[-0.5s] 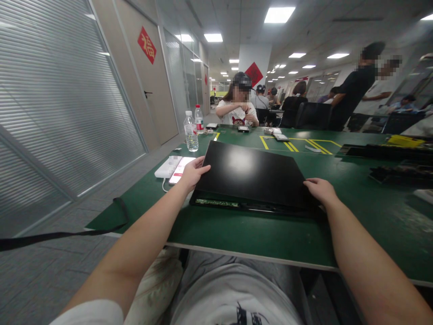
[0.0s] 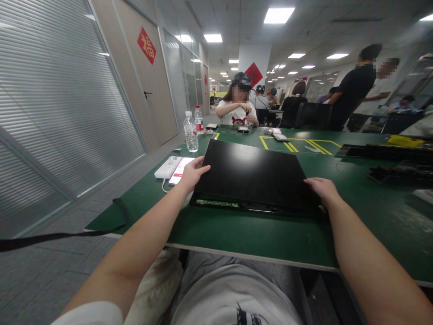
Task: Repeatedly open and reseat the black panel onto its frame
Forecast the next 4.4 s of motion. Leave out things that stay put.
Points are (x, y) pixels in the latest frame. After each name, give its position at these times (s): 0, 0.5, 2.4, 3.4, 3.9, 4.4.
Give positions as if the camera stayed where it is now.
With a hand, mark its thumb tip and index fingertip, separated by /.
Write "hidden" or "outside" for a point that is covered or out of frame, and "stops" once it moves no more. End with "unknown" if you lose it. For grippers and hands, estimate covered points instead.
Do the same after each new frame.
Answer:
black flat display panel: (252, 173) (259, 169) (339, 168) (340, 170) stops
left hand: (214, 168)/(210, 157) (208, 165)/(205, 162) (214, 185)/(217, 179) stops

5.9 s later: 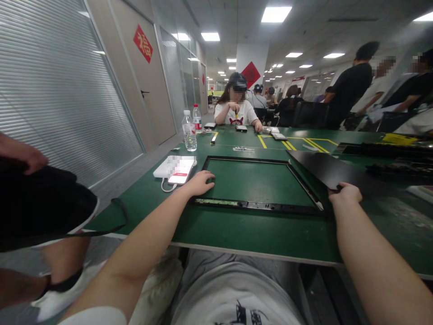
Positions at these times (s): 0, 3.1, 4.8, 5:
black flat display panel: (335, 172) (272, 154) (256, 165) (255, 165)
left hand: (214, 184)/(215, 179) (209, 160)/(209, 159) (217, 167)/(213, 159) (217, 167)/(212, 160)
right hand: (334, 184)/(345, 183) (327, 168)/(325, 158) (306, 176)/(304, 173) (307, 175)/(303, 171)

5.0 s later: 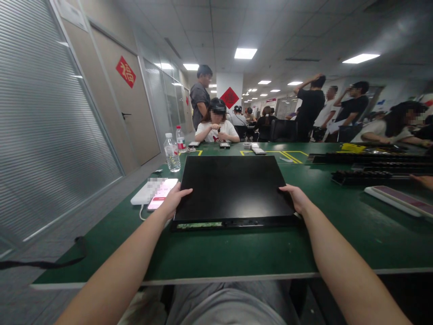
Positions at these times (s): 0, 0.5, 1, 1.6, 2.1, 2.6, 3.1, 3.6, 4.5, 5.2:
black flat display panel: (232, 185) (233, 190) (230, 190) (226, 191) (226, 195) (227, 194) stops
left hand: (195, 191)/(192, 184) (195, 192)/(191, 185) (190, 190)/(188, 187) (181, 191)/(181, 186) (182, 195)/(183, 191) (190, 194)/(186, 188) (191, 197)/(190, 191) stops

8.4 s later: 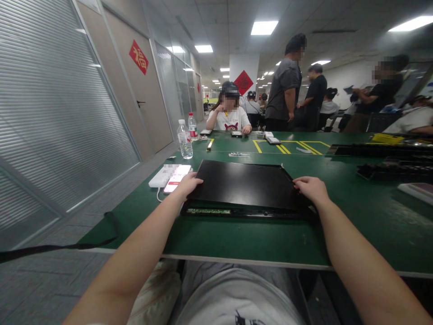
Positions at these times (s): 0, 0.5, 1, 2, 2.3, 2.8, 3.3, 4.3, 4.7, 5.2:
left hand: (203, 182)/(204, 175) (202, 182)/(204, 175) (204, 182)/(204, 176) (205, 180)/(204, 173) (204, 184)/(203, 179) (203, 189)/(203, 185) (207, 193)/(207, 182) (211, 209)/(218, 190) stops

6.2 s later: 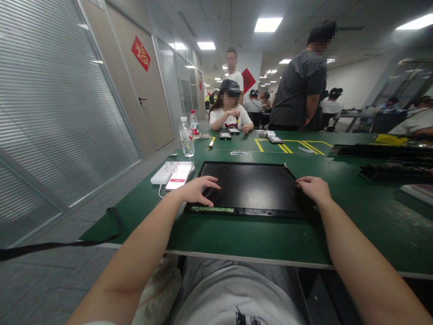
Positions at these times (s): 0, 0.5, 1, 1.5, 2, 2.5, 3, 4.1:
left hand: (212, 207)/(220, 190) (212, 207)/(218, 193) (212, 205)/(218, 192) (202, 186)/(205, 180) (196, 186)/(206, 179) (202, 177)/(200, 168) stops

